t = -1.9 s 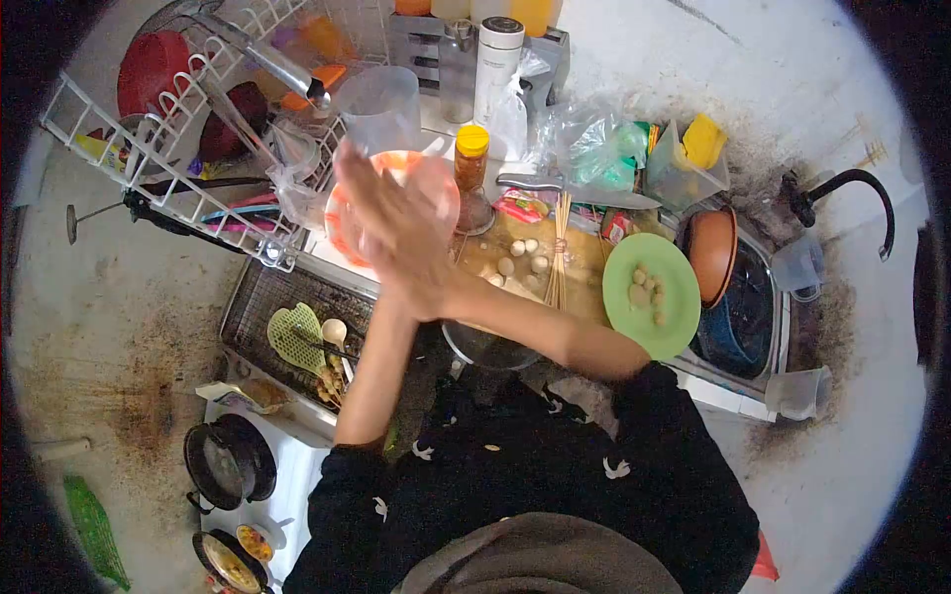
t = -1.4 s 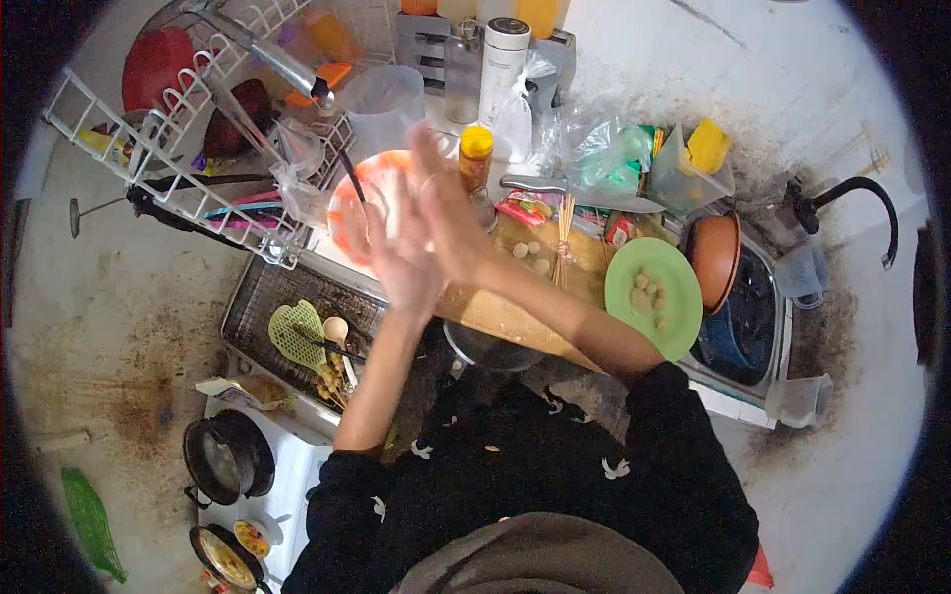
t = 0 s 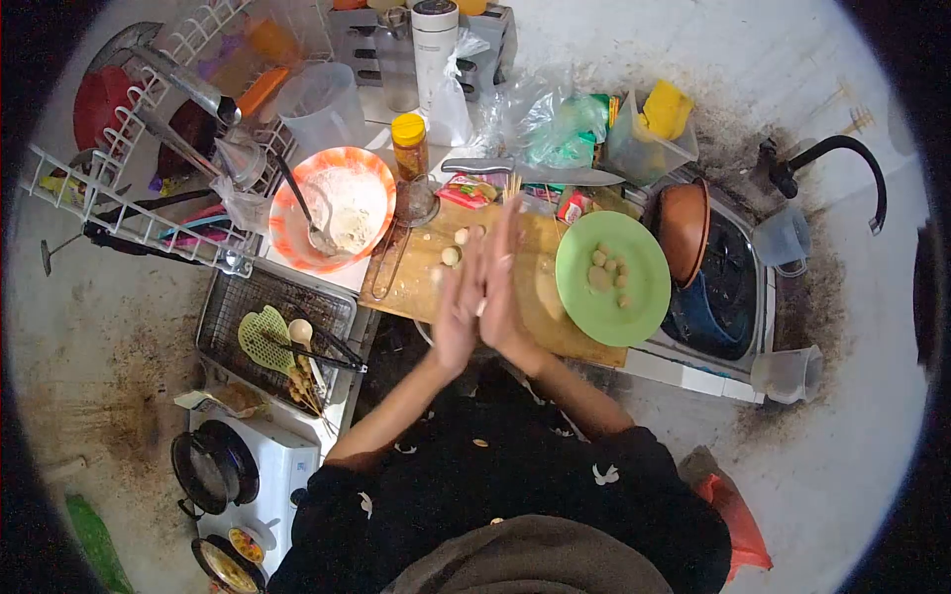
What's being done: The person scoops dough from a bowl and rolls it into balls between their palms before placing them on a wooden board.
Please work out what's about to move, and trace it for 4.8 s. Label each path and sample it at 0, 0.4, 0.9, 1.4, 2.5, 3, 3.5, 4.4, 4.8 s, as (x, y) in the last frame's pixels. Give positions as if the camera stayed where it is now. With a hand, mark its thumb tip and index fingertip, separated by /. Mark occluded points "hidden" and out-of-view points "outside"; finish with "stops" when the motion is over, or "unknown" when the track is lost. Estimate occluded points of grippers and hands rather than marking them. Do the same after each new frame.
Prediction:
left hand: (446, 262)/(476, 228) (482, 282)/(491, 263) (481, 307)/(471, 277) (467, 309)/(464, 271) (354, 273)/(303, 246) (350, 270)/(303, 248) (349, 271)/(301, 252) (344, 271)/(302, 254) (339, 272)/(296, 248)
right hand: (475, 272)/(506, 209) (508, 247)/(530, 193) (565, 238)/(586, 196) (564, 255)/(590, 215) (359, 235)/(346, 224) (340, 257)/(354, 249) (355, 255)/(363, 247) (352, 237)/(358, 234) (345, 228)/(336, 225)

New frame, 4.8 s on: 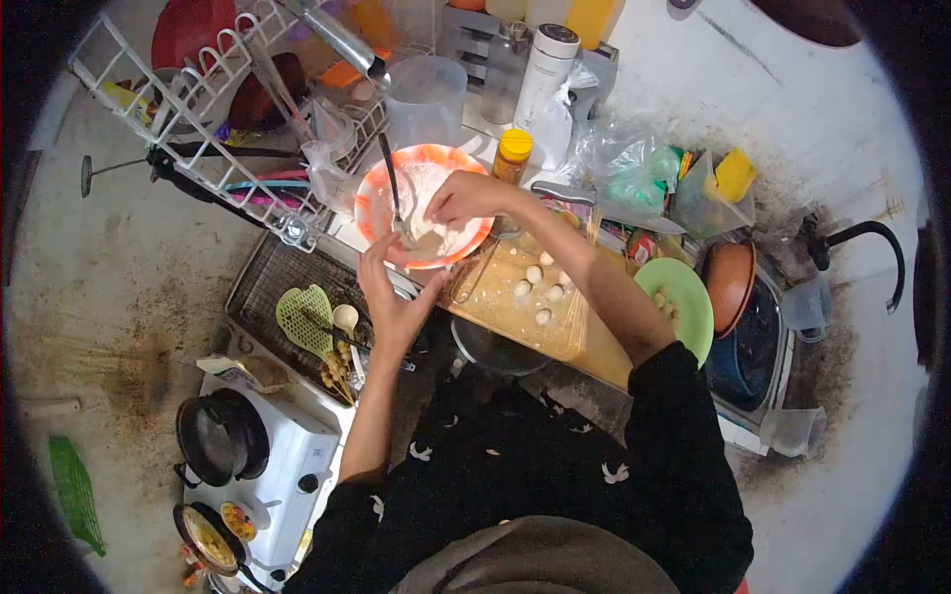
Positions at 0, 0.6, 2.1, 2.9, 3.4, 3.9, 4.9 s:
small dough ball: hidden (415, 205) (478, 228) (524, 273) (500, 263) (521, 277) (588, 324)
left hand: (435, 269)/(395, 236) (397, 170)/(422, 147) (449, 185)/(464, 170) (502, 209)/(520, 195) (471, 220)/(490, 203) (534, 267)/(564, 255) (568, 282)/(573, 240)
right hand: (440, 226)/(428, 220) (422, 213)/(416, 193) (563, 261)/(563, 244) (539, 276)/(541, 248) (552, 284)/(549, 236) (510, 284)/(525, 211) (652, 313)/(622, 203)

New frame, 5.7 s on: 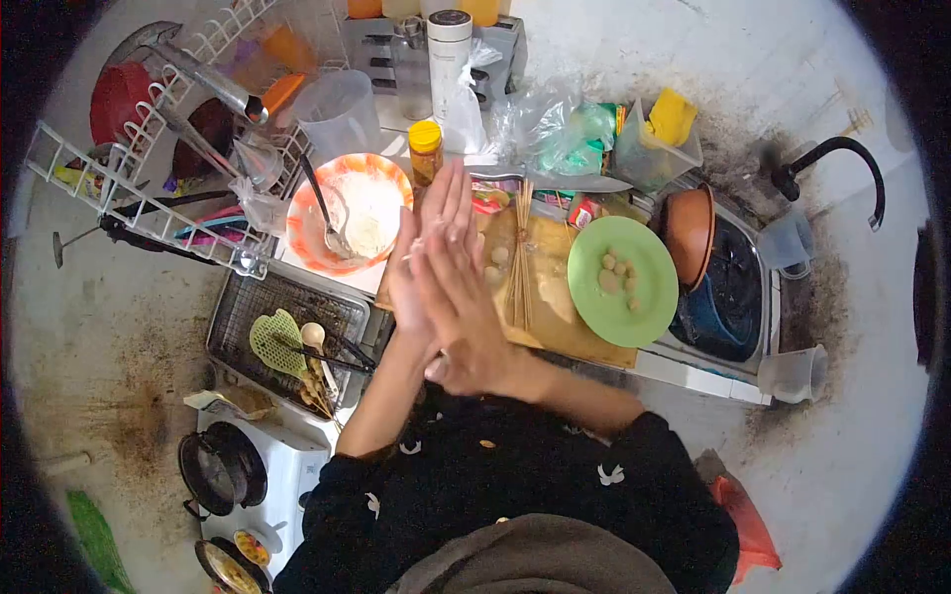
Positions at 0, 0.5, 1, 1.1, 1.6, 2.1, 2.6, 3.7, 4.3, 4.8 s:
small dough ball: (490, 297) (495, 296) (468, 314) (485, 303) (471, 312) (457, 321) (477, 319) hidden (434, 294) (441, 288)
left hand: (456, 273)/(458, 213) (464, 239)/(495, 203) (455, 223)/(478, 182) (469, 244)/(485, 204) (460, 306)/(475, 262) (433, 305)/(473, 256) (459, 269)/(484, 253) (442, 255)/(440, 227) (453, 297)/(437, 265) (454, 299)/(422, 255)
right hand: (433, 343)/(433, 215) (510, 268)/(512, 169) (515, 309)/(502, 196) (508, 292)/(511, 182) (446, 331)/(459, 216) (463, 331)/(463, 239) (459, 315)/(470, 218) (461, 239)/(476, 175) (564, 227)/(578, 190) (511, 255)/(517, 222)

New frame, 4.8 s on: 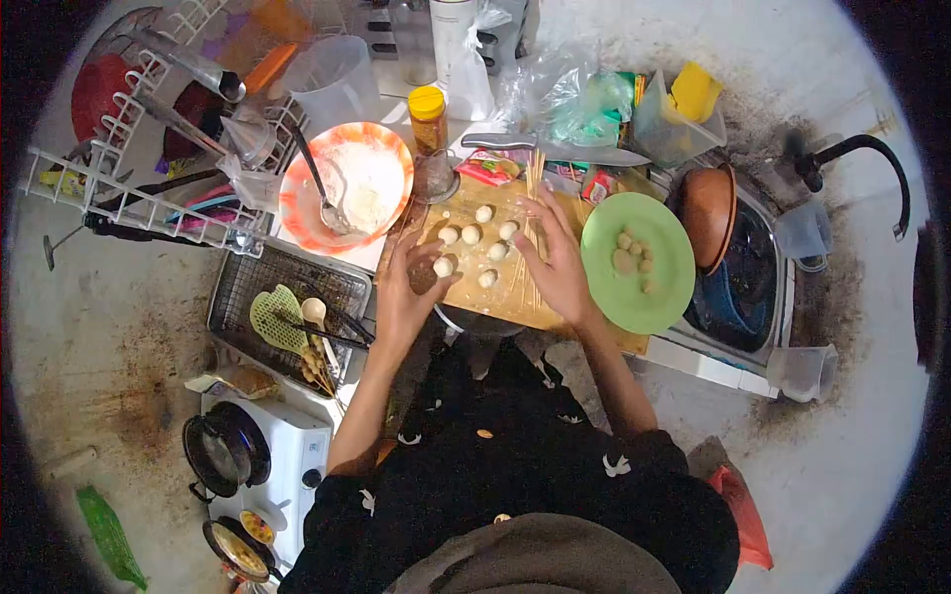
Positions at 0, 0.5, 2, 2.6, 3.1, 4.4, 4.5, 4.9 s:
metal spoon with black handle: (324, 199) (314, 191) (333, 176) (340, 156) (335, 180) (344, 225) (337, 221) (339, 186)
crumbly piece of dough: hidden hidden hidden hidden hidden (336, 224) (329, 221) (327, 186)
left hand: (457, 279)/(422, 232) (329, 243)/(284, 239) (329, 247)/(305, 229) (329, 246)/(297, 229) (331, 245)/(297, 227) (327, 238)/(287, 215) (324, 234)/(291, 215) (311, 210)/(252, 194)
right hand: (519, 234)/(527, 198) (330, 192)/(324, 178) (372, 176)/(344, 166) (385, 172)/(363, 163) (380, 189)/(357, 177) (363, 223)/(360, 228) (363, 220)/(356, 225) (364, 184)/(362, 188)

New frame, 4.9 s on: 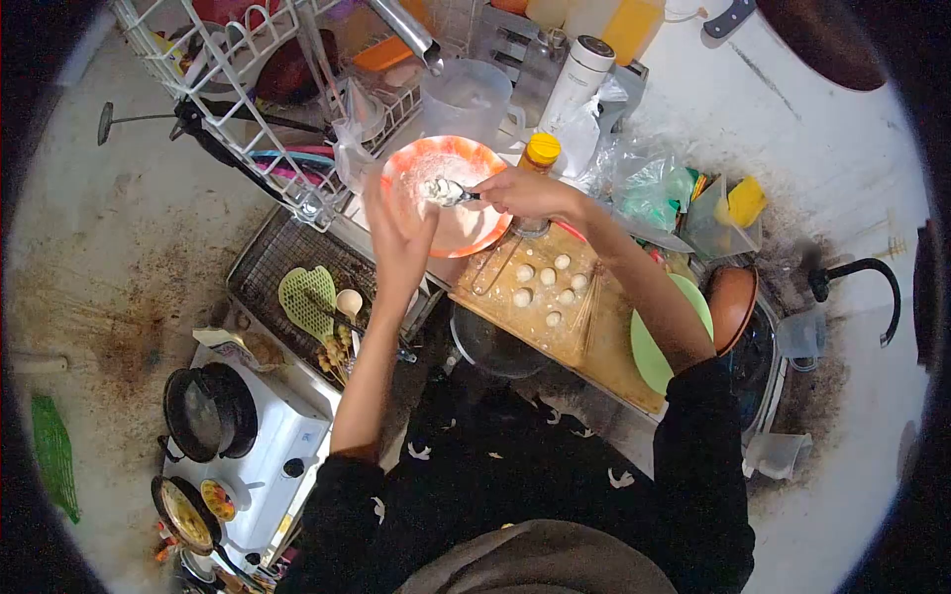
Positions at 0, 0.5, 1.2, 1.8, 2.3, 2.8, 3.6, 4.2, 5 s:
metal spoon with black handle: (462, 195) (460, 187) (464, 184) (481, 172) (485, 178) (476, 169) (456, 181) (475, 202) (475, 202)
crumbly piece of dough: (443, 190) (438, 187) (437, 195) (422, 196) (424, 195) (418, 194) (408, 240) (423, 273) (443, 314)
left hand: (435, 207)/(378, 168) (410, 162)/(431, 146) (411, 166)/(431, 153) (441, 160)/(436, 154) (447, 159)/(441, 159) (444, 159)/(438, 156) (390, 197)/(401, 185) (365, 244)/(373, 265) (410, 250)/(456, 253)
right hand: (483, 202)/(473, 204) (500, 209)/(473, 184) (505, 214)/(486, 183) (511, 194)/(513, 177) (513, 200)/(511, 178) (507, 201)/(506, 178) (478, 192)/(474, 188) (460, 218)/(454, 214) (462, 240)/(457, 240)

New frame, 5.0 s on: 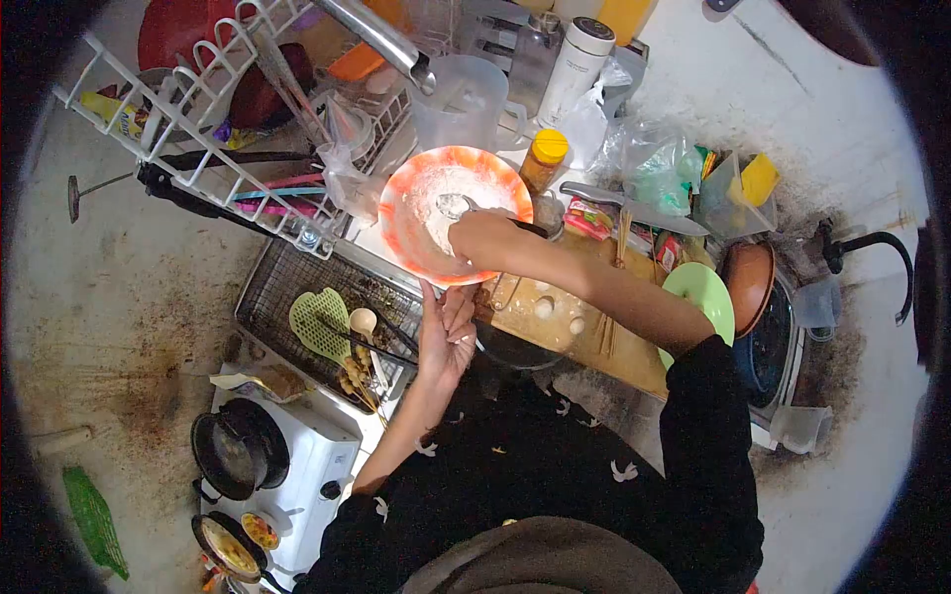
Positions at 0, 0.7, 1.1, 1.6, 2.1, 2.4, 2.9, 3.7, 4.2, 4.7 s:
crumbly piece of dough: (465, 340) (544, 320) (595, 316) (523, 280) (448, 245) (457, 230) (458, 232) (465, 253) hidden hidden
left hand: (422, 278)/(471, 274) (533, 277)/(554, 268) (584, 274)/(605, 258) (573, 252)/(588, 236) (412, 201)/(427, 182) (415, 191)/(431, 164) (418, 194)/(435, 169) (443, 205)/(448, 191) (463, 194)/(492, 172) (547, 218)/(587, 199)
right hand: (474, 255)/(469, 256) (568, 316)/(561, 300) (617, 330)/(612, 304) (610, 328)/(597, 304) (460, 249)/(452, 249) (468, 231)/(442, 223) (473, 238)/(451, 218) (485, 259)/(467, 249) (472, 218)/(488, 153) (541, 271)/(546, 205)

